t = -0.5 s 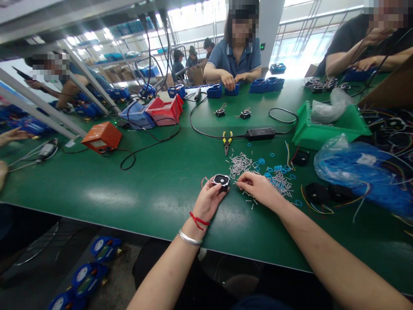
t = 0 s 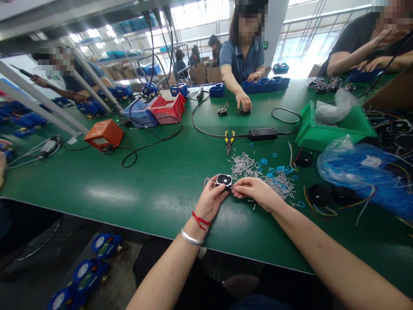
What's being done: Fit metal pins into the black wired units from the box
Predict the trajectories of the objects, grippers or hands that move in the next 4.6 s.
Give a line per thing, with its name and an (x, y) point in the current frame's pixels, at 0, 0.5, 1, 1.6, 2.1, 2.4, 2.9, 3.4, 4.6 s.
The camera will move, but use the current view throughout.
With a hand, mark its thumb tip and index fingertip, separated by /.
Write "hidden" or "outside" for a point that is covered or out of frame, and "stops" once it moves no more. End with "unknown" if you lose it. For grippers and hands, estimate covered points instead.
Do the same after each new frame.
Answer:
black wired unit: (224, 181) (227, 181) (227, 182) (230, 192) (233, 194) (234, 194) (222, 169) (219, 111) (227, 108)
black wired unit: (304, 158) (304, 158) (304, 158) (304, 158) (304, 158) (304, 158) (304, 158) hidden (299, 166)
left hand: (224, 186)/(222, 177) (226, 187)/(223, 177) (220, 181)/(225, 177) (225, 185)/(234, 185) (226, 184)/(237, 189) (226, 185)/(235, 190) (215, 177)/(221, 171) (213, 175)/(214, 171) (222, 189)/(225, 188)
right hand: (234, 189)/(233, 190) (234, 187)/(238, 192) (243, 187)/(243, 190) (241, 186)/(236, 187) (239, 188)/(233, 190) (236, 187)/(233, 188) (224, 184)/(225, 175) (233, 120)/(239, 115) (298, 169)/(296, 161)

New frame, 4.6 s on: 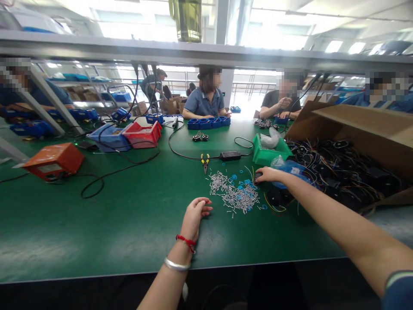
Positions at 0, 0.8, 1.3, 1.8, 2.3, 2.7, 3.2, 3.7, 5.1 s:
black wired unit: (258, 177) (203, 197) (209, 193) (211, 191) (207, 192) (213, 186) (208, 194) (202, 189) (207, 190)
left hand: (206, 201)/(209, 201) (205, 197)/(202, 194) (212, 201)/(207, 192) (209, 197)/(208, 191) (208, 196)/(207, 192) (220, 208)/(210, 185) (212, 200)/(211, 194) (198, 194)/(199, 192) (204, 196)/(204, 191)
right hand: (258, 180)/(256, 174) (231, 181)/(231, 182) (215, 191)/(214, 190) (212, 197)/(206, 189) (211, 204)/(205, 188) (217, 190)/(212, 181) (215, 189)/(210, 196) (226, 188)/(226, 191) (215, 195)/(215, 198)

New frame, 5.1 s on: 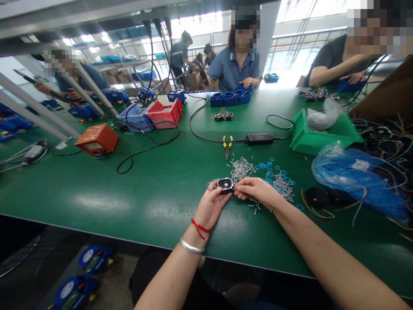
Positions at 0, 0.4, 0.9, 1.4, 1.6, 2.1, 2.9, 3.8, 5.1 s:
black wired unit: (225, 185) (223, 183) (224, 185) (228, 192) (228, 193) (227, 191) (235, 202) (231, 197) (212, 183)
left hand: (222, 189)/(222, 182) (219, 187)/(220, 183) (219, 188)/(221, 183) (221, 191)/(228, 185) (222, 191)/(228, 185) (221, 189)/(227, 184) (236, 205)/(236, 191) (230, 197)/(234, 189) (214, 188)/(206, 183)
right hand: (236, 188)/(236, 190) (246, 180)/(246, 180) (252, 177)/(251, 180) (239, 184)/(237, 185) (239, 185)/(237, 187) (239, 187)/(235, 189) (239, 190)/(235, 190) (242, 187)/(232, 187) (217, 192)/(218, 193)

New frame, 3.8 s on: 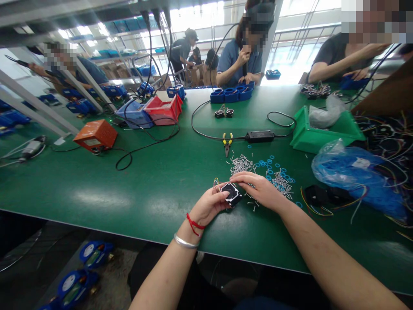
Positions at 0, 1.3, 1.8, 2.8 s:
black wired unit: (230, 194) (211, 180) (209, 181) (207, 180)
left hand: (229, 194)/(233, 186) (213, 185)/(205, 180) (206, 183)/(203, 181) (205, 182)/(202, 181)
right hand: (241, 184)/(231, 184) (216, 189)/(217, 190) (212, 190)/(214, 190) (209, 189)/(211, 193)

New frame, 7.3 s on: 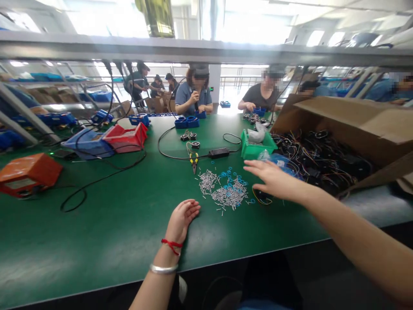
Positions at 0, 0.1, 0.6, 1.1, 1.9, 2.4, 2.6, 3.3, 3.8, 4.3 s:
black wired unit: (263, 195) (260, 192) (214, 204) (190, 201) (195, 198) (190, 200) (192, 200) (194, 197) (182, 193) (190, 194)
left hand: (192, 204)/(193, 201) (192, 203)/(193, 201) (205, 201)/(213, 200) (195, 203)/(191, 194) (198, 200)/(197, 191) (195, 198)/(195, 192) (195, 198)/(195, 192) (198, 201)/(196, 191) (181, 196)/(183, 192) (187, 197)/(190, 193)

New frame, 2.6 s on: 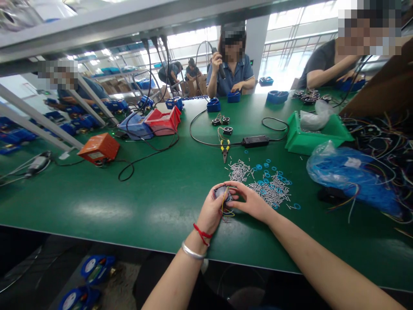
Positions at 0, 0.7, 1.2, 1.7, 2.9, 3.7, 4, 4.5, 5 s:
black wired unit: (223, 195) (226, 191) (213, 184) (221, 187) (223, 186) (218, 184) (215, 185) (220, 184) (219, 185)
left hand: (227, 192)/(226, 184) (229, 196)/(228, 184) (211, 186)/(213, 182) (217, 188)/(221, 184) (219, 189)/(221, 184) (217, 188)/(216, 183) (216, 188)/(215, 183) (220, 188)/(217, 184) (220, 190)/(215, 182)
right hand: (230, 204)/(225, 185) (235, 182)/(233, 189) (242, 178)/(241, 180) (234, 186)/(232, 188) (235, 184)/(235, 185) (232, 188)/(231, 195) (234, 182)/(232, 186) (232, 189)/(227, 190) (228, 193)/(229, 194)

